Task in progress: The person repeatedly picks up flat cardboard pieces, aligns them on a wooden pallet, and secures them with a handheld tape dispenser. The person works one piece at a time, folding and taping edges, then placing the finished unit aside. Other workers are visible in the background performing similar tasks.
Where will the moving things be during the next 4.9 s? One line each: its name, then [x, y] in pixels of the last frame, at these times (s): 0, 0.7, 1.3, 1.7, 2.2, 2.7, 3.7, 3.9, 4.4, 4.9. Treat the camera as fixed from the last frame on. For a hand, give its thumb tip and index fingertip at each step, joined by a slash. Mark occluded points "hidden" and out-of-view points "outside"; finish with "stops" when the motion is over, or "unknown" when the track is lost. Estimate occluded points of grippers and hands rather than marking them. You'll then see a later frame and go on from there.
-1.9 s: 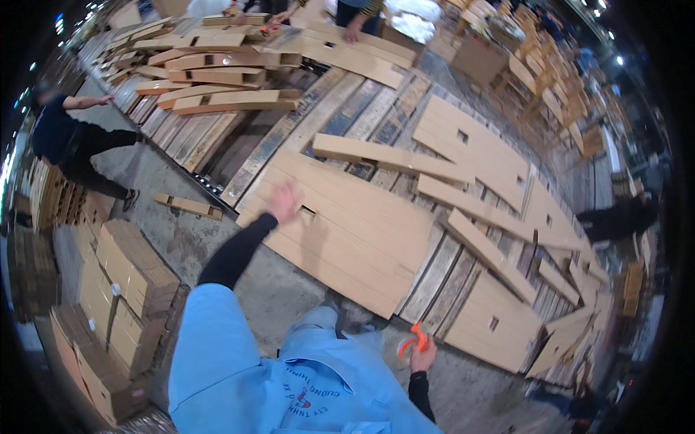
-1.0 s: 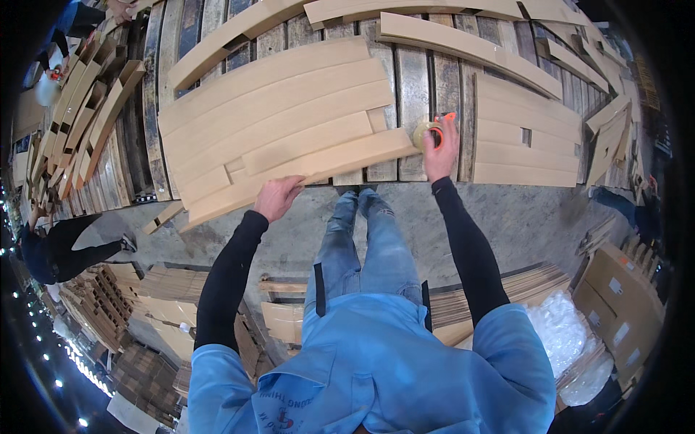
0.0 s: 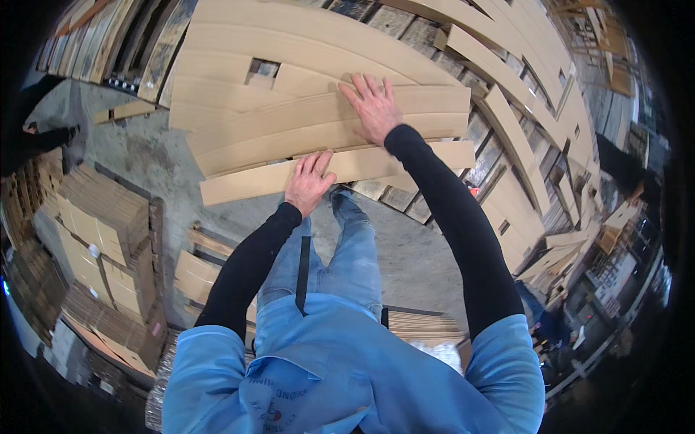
orange tape dispenser: [474, 191] [474, 191] [474, 191] [450, 194] [434, 164] [345, 88] [351, 99] [353, 104] [365, 127] [399, 181]
creased cardboard sheet: [331, 141] [330, 100] [359, 111] [368, 108] [332, 98] [325, 101] [320, 101] [320, 101] [324, 95] [319, 112]
left hand: [326, 185]/[326, 182] [340, 142]/[340, 137] [349, 130]/[356, 109] [351, 137]/[346, 116] [321, 127]/[319, 106] [323, 120]/[323, 99] [335, 115]/[327, 88] [338, 120]/[327, 95] [348, 112]/[334, 91] [353, 101]/[351, 88]
right hand: [358, 121]/[344, 83] [373, 120]/[370, 96] [412, 151]/[440, 135] [444, 197]/[447, 197] [436, 175]/[450, 159] [349, 96]/[348, 89] [355, 119]/[349, 102] [356, 131]/[350, 108] [365, 148]/[360, 126] [402, 186]/[395, 164]

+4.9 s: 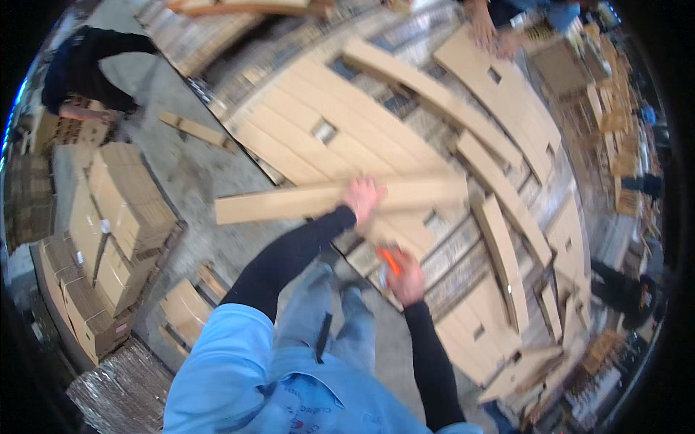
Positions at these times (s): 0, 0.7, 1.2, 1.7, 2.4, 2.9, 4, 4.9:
orange tape dispenser: [389, 264] [414, 340] [406, 344] [428, 323] [440, 314] stops
creased cardboard sheet: [342, 197] [187, 88] stops
creased cardboard sheet: [342, 146] [342, 146] [357, 158] [352, 165] [376, 193] [332, 202] [367, 188] [365, 220]
left hand: [372, 193]/[374, 182] [274, 73]/[285, 47] [346, 229]/[334, 201] [334, 196]/[321, 195] [332, 224]/[330, 219] [338, 236]/[322, 231] [376, 255]/[366, 247] [353, 250]/[353, 246]
right hand: [390, 269]/[389, 250] [415, 343]/[423, 334] [407, 349]/[416, 340] [427, 331]/[432, 323] [411, 295]/[441, 280] [396, 257]/[424, 241] [378, 291]/[392, 261] [423, 222]/[440, 196]

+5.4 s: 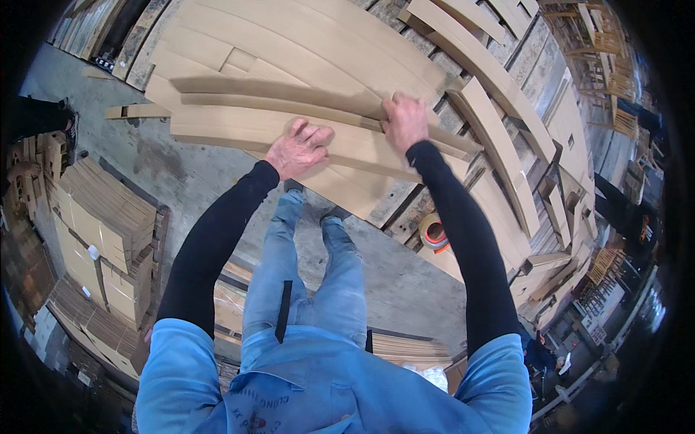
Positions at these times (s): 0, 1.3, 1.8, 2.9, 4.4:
orange tape dispenser: [434, 232] [432, 228] [422, 208] [385, 172] [406, 258]
creased cardboard sheet: [326, 130] [356, 136] [344, 143] [340, 138] [367, 131]
left hand: [320, 162]/[315, 154] [318, 165]/[314, 151] [341, 160]/[344, 147] [349, 149]/[345, 128] [372, 145]/[391, 133]
right hand: [383, 126]/[384, 108] [426, 234]/[433, 231] [426, 221]/[444, 196] [378, 192]/[381, 171] [408, 261]/[412, 244]

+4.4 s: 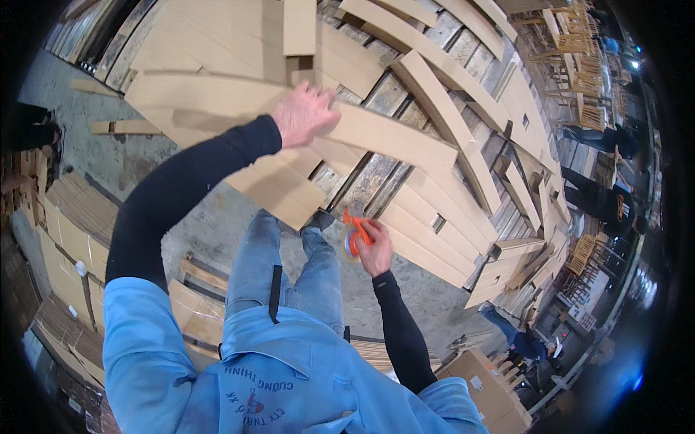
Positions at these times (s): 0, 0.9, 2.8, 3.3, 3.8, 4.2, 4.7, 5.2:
orange tape dispenser: [355, 233] [361, 224] [419, 222] [419, 222] [419, 222] [419, 222] [414, 224] [362, 140]
creased cardboard sheet: [255, 168] [249, 132] [279, 153] [289, 128] [281, 141] [306, 137] stops
left hand: [309, 126]/[325, 114] [231, 159]/[211, 159] [239, 182]/[236, 175] [258, 143]/[261, 138] [273, 177]/[278, 167] [281, 161]/[283, 141] [299, 162]/[305, 143] [297, 163]/[301, 143]
right hand: [358, 237]/[362, 221] [367, 236]/[382, 221] [306, 162]/[321, 124] [315, 135]/[319, 116] [315, 162]/[307, 139] [365, 193]/[397, 187] [408, 227]/[409, 222] [358, 158]/[367, 133]

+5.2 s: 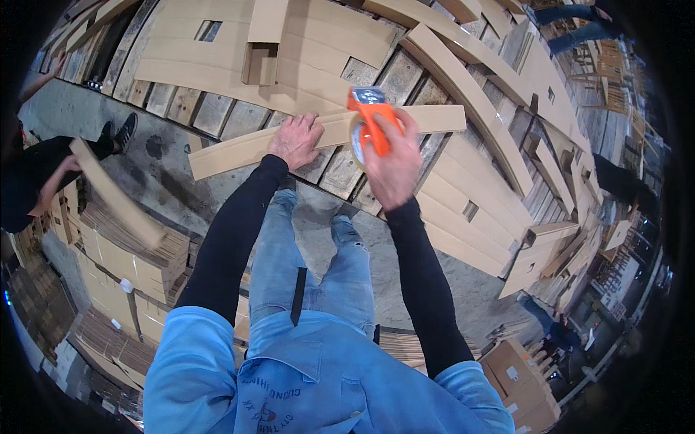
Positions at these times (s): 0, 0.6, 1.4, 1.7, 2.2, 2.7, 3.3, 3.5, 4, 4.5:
orange tape dispenser: [371, 122] [353, 169] [345, 142] [355, 186] [354, 160] [389, 230] [389, 226] [394, 229] [411, 231] [444, 208]
creased cardboard sheet: [324, 130] [326, 133] [322, 132] [324, 132] [327, 131] [341, 24] outside stops
creased cardboard sheet: [266, 54] [266, 54] [266, 54] [266, 54] [266, 54] [266, 54] [255, 56] [253, 53] [191, 89] [138, 198]
left hand: [314, 153]/[315, 132] [315, 151]/[318, 132] [321, 153]/[323, 126] [327, 154]/[323, 132] [347, 147]/[348, 125] [358, 45]/[382, 26] [212, 74]/[202, 91] [210, 69]/[204, 76] [141, 122]/[139, 114] [106, 251]/[106, 240]
right hand: [372, 142]/[378, 114] [350, 191]/[351, 170] [342, 166]/[344, 143] [349, 204]/[350, 183] [352, 172]/[354, 157] [389, 234]/[395, 220] [390, 230]/[397, 215] [393, 234]/[399, 219] [415, 239]/[422, 234] [446, 211]/[446, 211]

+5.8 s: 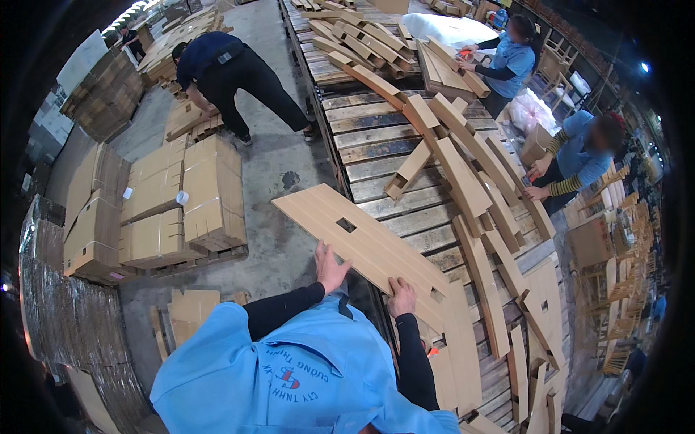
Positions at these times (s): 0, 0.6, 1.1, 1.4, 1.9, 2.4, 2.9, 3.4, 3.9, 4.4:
creased cardboard sheet: [369, 250] [371, 249] [372, 226] [377, 231] [380, 248] [388, 235] [377, 222] [376, 211] [381, 209] [388, 233]
left hand: [347, 258]/[334, 245] [340, 266]/[349, 263] [347, 251]/[354, 250] [351, 251]/[355, 251] [343, 247]/[350, 249] [362, 245]/[364, 243] [371, 241]/[374, 240] [389, 244]/[388, 244] [376, 231]/[391, 224] [375, 234]/[382, 228]
right hand: [391, 299]/[390, 279] [389, 306]/[388, 292] [386, 298]/[386, 284] [379, 295]/[385, 284] [365, 287]/[367, 287] [397, 260]/[413, 254] [403, 248]/[408, 246] [397, 267]/[410, 241] [396, 258]/[403, 235] [392, 263]/[396, 242]

